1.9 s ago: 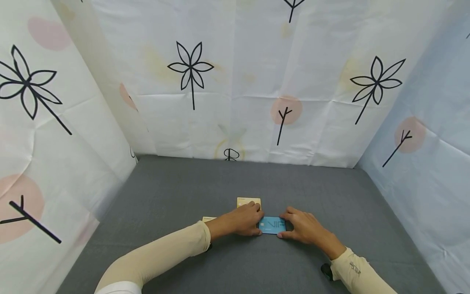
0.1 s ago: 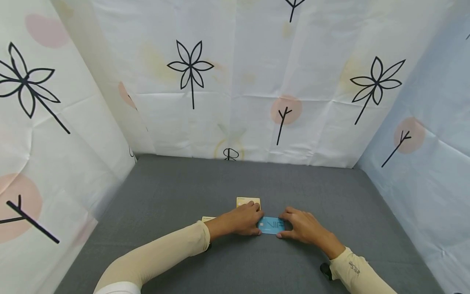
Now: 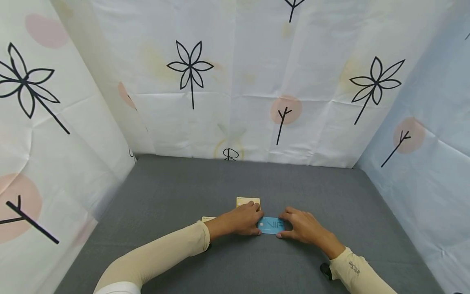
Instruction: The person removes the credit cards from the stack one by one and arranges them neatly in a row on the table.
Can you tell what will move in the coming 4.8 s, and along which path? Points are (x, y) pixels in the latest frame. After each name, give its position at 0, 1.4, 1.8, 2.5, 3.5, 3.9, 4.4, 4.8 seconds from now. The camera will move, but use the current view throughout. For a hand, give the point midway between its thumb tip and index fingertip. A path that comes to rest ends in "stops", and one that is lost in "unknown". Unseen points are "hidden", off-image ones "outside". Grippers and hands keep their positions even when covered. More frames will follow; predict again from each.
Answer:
left hand: (261, 228) (256, 217) (250, 211) (243, 206) (238, 206) stops
right hand: (277, 229) (275, 220) (266, 212) (257, 207) stops

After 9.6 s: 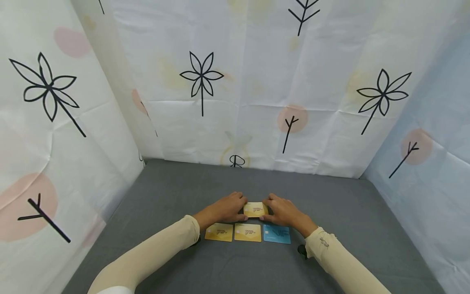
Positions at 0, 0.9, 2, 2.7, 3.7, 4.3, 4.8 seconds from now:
yellow credit card: (256, 210) (259, 213) (266, 219) (270, 223) (274, 225) (276, 226) (278, 227)
left hand: (247, 212) (250, 217) (256, 223) (260, 226) (263, 228) stops
right hand: (260, 212) (265, 217) (271, 223) (275, 227) (279, 229) (281, 231) (282, 232)

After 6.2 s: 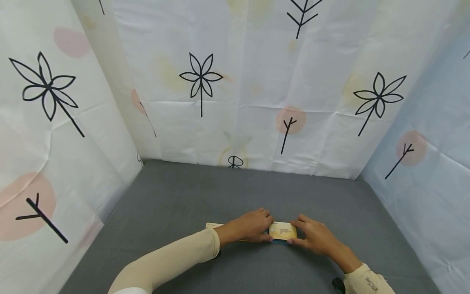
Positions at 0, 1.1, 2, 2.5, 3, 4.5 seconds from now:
yellow credit card: (283, 231) (288, 231) (291, 233) (294, 235) (295, 236) (305, 236)
left hand: (272, 233) (277, 234) (280, 236) (281, 238) (284, 238) (293, 238)
right hand: (287, 235) (293, 235) (296, 237) (298, 239) (301, 239) (311, 240)

